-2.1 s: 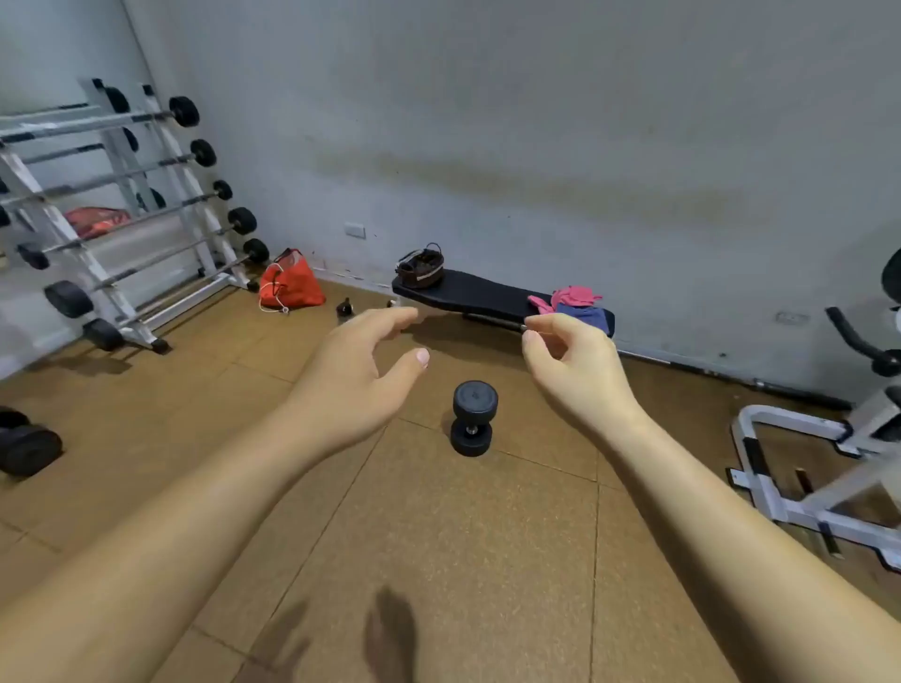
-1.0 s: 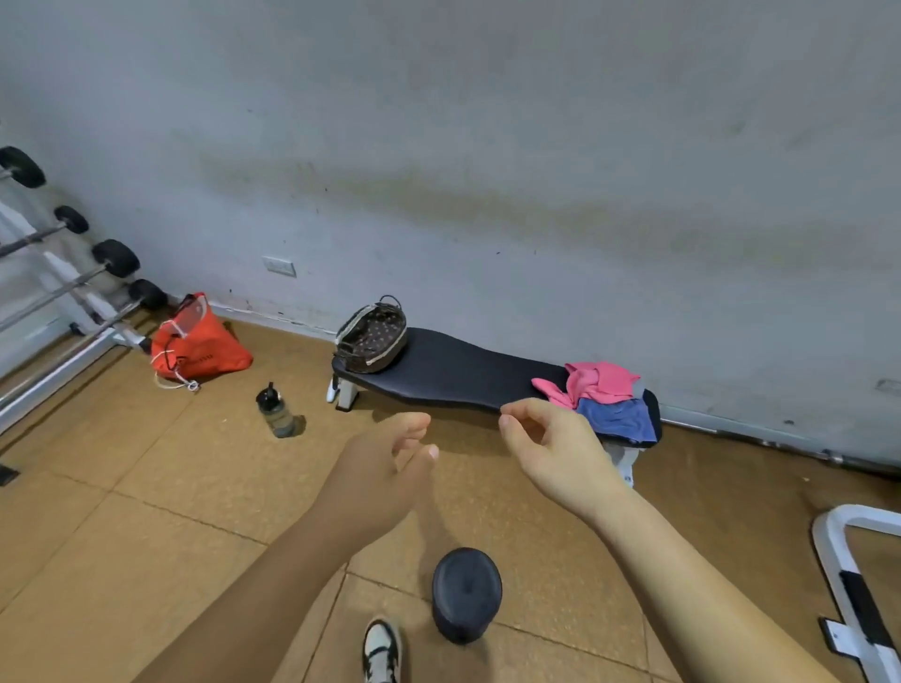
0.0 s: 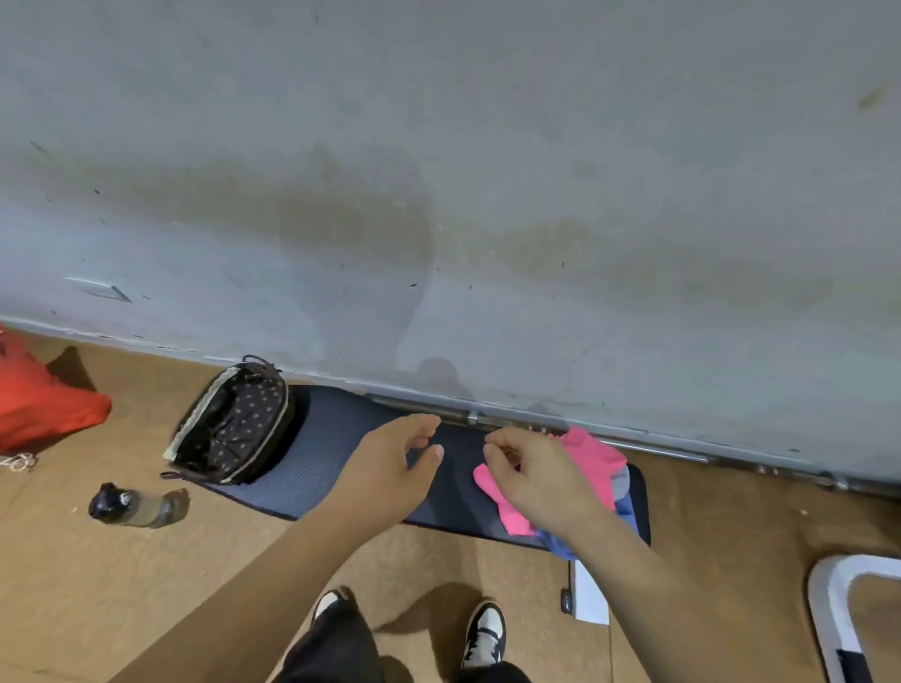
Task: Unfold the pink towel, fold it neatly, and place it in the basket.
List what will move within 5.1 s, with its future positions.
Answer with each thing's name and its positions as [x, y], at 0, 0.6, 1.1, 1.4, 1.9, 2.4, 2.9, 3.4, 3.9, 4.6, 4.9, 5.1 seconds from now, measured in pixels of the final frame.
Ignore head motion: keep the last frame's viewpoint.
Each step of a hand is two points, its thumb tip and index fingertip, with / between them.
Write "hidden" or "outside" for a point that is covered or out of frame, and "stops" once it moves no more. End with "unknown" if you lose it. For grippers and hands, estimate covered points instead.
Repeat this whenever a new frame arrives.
pink towel: [510, 504] [510, 504] [508, 506] [482, 498] [439, 485] [433, 499] [405, 538] [376, 566] [385, 489] [379, 481] [369, 466] [369, 475]
left hand: [437, 447]/[438, 416] [459, 435]/[464, 420] [487, 489]/[491, 490] [456, 471]/[457, 475] [420, 450]/[420, 457] [410, 459]/[410, 461] [399, 487]/[404, 480] [348, 506]/[315, 512] [350, 418]/[347, 418] [364, 467]/[348, 440] [350, 455]/[337, 428] [332, 459]/[321, 435]
right hand: [489, 446]/[484, 457] [488, 432]/[490, 443] [515, 459]/[516, 454] [506, 481]/[519, 468] [445, 488]/[451, 473] [456, 472]/[471, 478] [421, 511]/[435, 504] [445, 526]/[451, 521] [431, 444]/[454, 438] [388, 478]/[408, 450] [376, 465]/[395, 438] [383, 474]/[392, 446]

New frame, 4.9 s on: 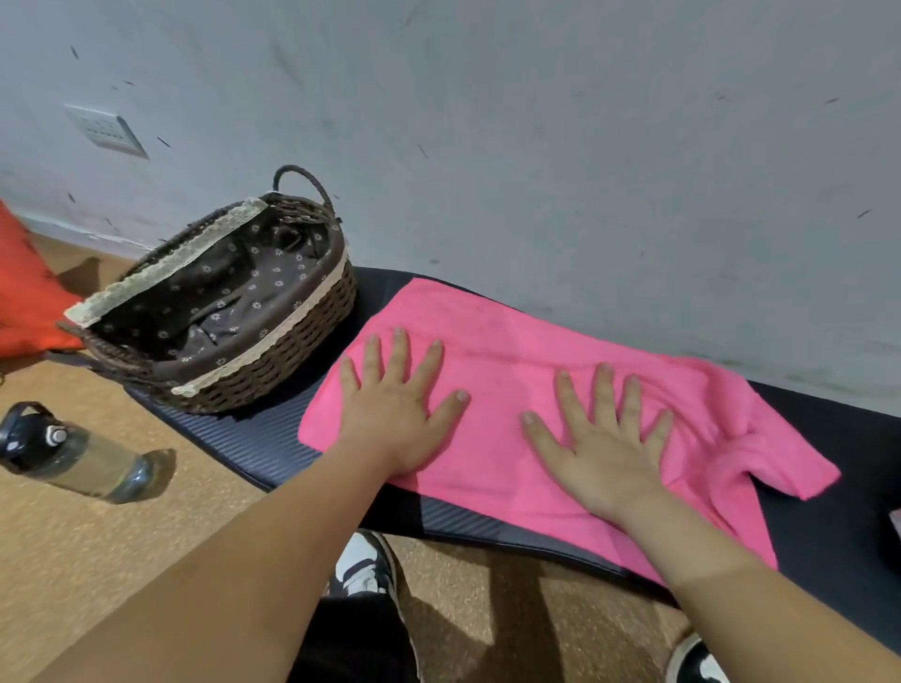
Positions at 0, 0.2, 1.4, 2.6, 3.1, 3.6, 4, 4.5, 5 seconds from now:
pink towel: [521, 408] [525, 428] [605, 441] [600, 433] [621, 444] [698, 456] outside [674, 478] [526, 447]
left hand: [463, 391]/[437, 337] [423, 392]/[401, 348] [891, 583]/[899, 509] [697, 460]/[658, 386] outside/[853, 633] outside outside [572, 450]/[554, 470] [400, 415]/[383, 438]
right hand: [525, 417]/[559, 372] [551, 437]/[563, 380] [877, 388]/outside [755, 422]/[757, 388] [816, 385]/[824, 409] [831, 398]/[853, 399] outside [696, 263]/[713, 289] [513, 260]/[529, 281]

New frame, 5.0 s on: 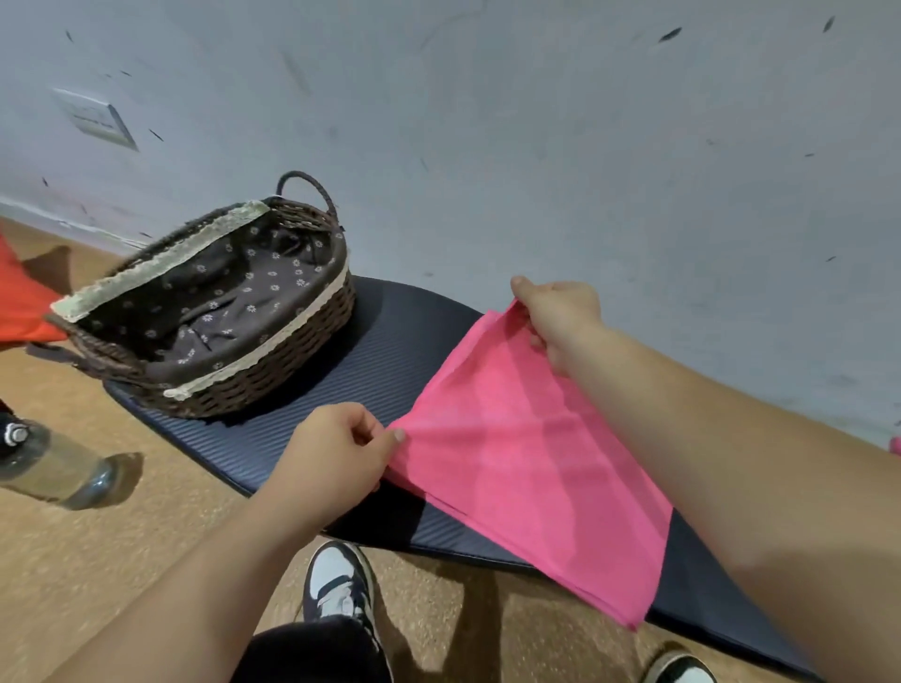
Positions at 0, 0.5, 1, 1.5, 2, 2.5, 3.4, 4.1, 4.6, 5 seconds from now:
pink towel: [528, 465] [537, 463] [577, 508] [602, 508] [631, 519] [638, 518] [625, 515] [637, 507] [659, 496] [650, 497]
left hand: [399, 427]/[381, 451] [397, 438]/[376, 454] [446, 428]/[422, 436] [470, 416]/[469, 417] [491, 397]/[504, 404] [502, 409]/[506, 409] [511, 408]/[493, 401] [541, 364]/[533, 343] [576, 509]/[569, 498] [573, 586]/[551, 538]
right hand: [514, 280]/[529, 302] [525, 391]/[538, 360] [568, 462]/[633, 430] [607, 456]/[634, 424] [676, 408]/[670, 405] [685, 415]/[699, 407] [692, 395]/[693, 399] [751, 392]/[761, 387] [653, 517]/[646, 513] [645, 562]/[633, 497]

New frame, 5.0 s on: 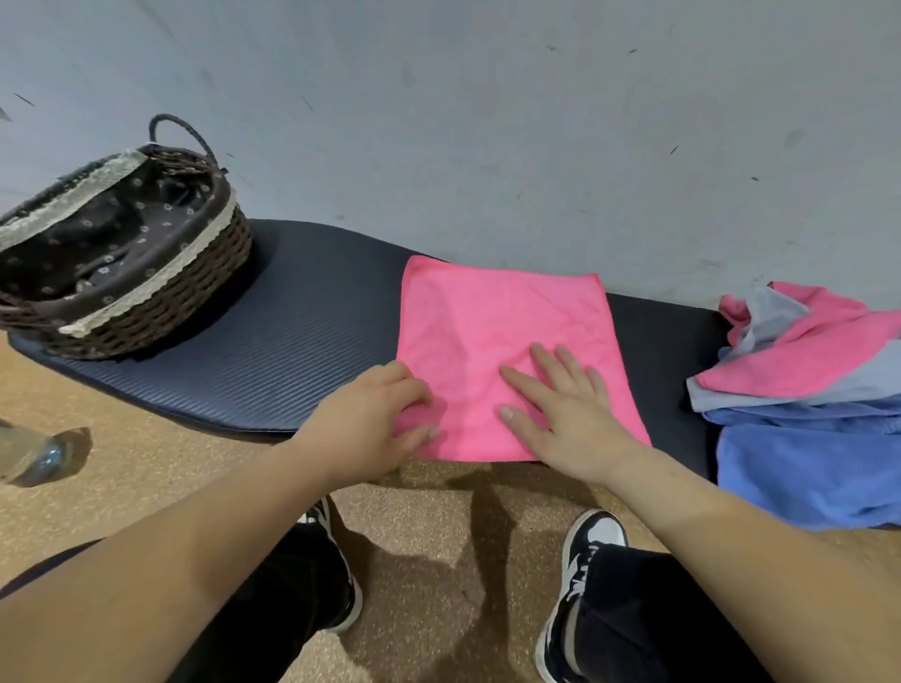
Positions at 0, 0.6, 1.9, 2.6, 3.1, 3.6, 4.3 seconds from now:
pink towel: [504, 359] [505, 347] [493, 363] [485, 363] [487, 364] [462, 349] [445, 346]
left hand: [439, 431]/[428, 404] [457, 455]/[466, 405] [405, 363]/[408, 374] [403, 322]/[392, 329] [403, 321]/[386, 298] [398, 294]/[376, 306] [376, 269]/[363, 292]
right hand: [501, 409]/[502, 367] [504, 400]/[500, 358] [608, 401]/[619, 406] [573, 322]/[576, 332] [583, 311]/[576, 309] [498, 352]/[510, 310] [489, 360]/[498, 318]

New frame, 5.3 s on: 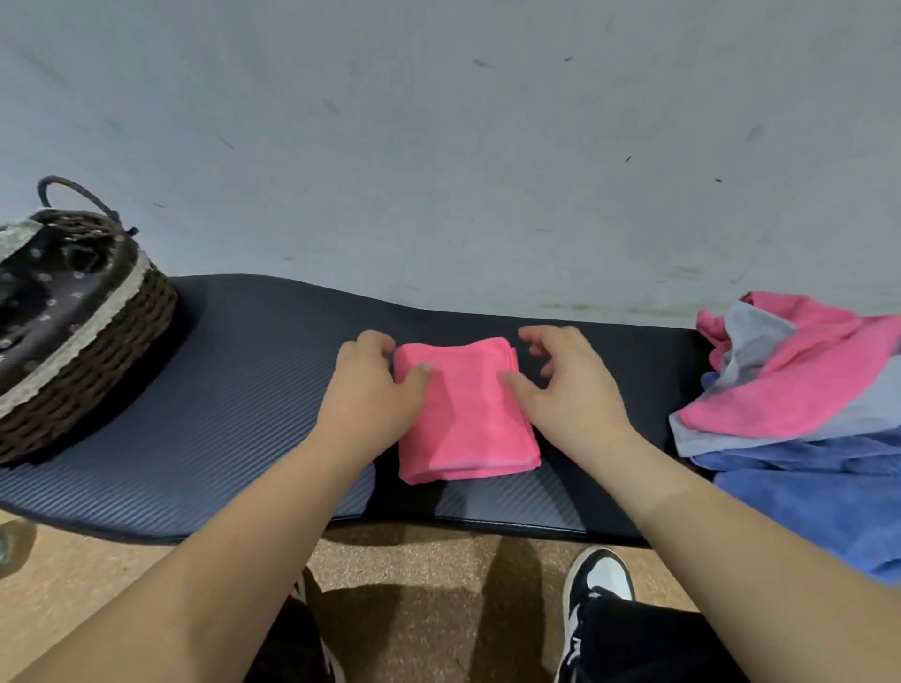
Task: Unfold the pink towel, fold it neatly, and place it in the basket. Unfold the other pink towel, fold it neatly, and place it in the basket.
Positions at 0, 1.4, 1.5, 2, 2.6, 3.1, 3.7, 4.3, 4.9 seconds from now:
pink towel: [466, 410] [444, 408] [446, 407] [417, 431] [201, 340] [22, 246] [111, 295] [48, 280] [48, 280]
left hand: [426, 364]/[397, 351] [457, 400]/[415, 379] [460, 400]/[420, 380] [416, 430]/[416, 396] [163, 336]/[184, 325] outside [94, 293]/[87, 281] [23, 246]/[38, 237] [497, 403]/[504, 402]
right hand: [506, 370]/[519, 337] [474, 370]/[460, 400] [470, 375]/[453, 406] [447, 400]/[447, 401] [220, 346]/[250, 353] [52, 228]/[75, 270] [127, 259]/[134, 290] [184, 275]/[187, 303] [637, 359]/[671, 347]

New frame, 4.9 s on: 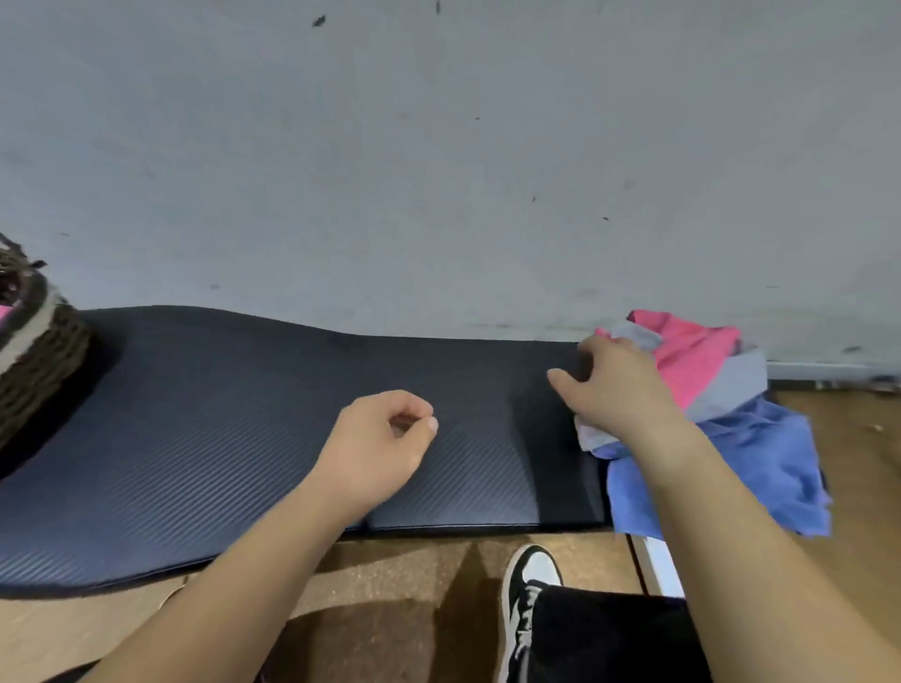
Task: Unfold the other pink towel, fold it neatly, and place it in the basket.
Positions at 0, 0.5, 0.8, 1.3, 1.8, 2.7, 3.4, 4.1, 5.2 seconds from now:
pink towel: [690, 352] [690, 352] [639, 399] [655, 364] [496, 424] [322, 427] [368, 258] [323, 463] [317, 411]
gray towel: [732, 383] [631, 358] [686, 377] stops
left hand: [431, 418]/[438, 416] [468, 423]/[471, 410] [469, 428]/[475, 413] [482, 443]/[488, 425] [490, 382]/[436, 311] [288, 364]/[293, 394] [119, 219]/[136, 200] [142, 494]/[175, 450] [79, 481]/[129, 442]
right hand: [547, 372]/[574, 360] [627, 341]/[643, 369] [629, 316]/[638, 313] [698, 319]/[705, 330] [466, 325]/[449, 360] [402, 348]/[428, 380] [477, 139]/[494, 195] [371, 425]/[382, 420] [273, 475]/[289, 407]

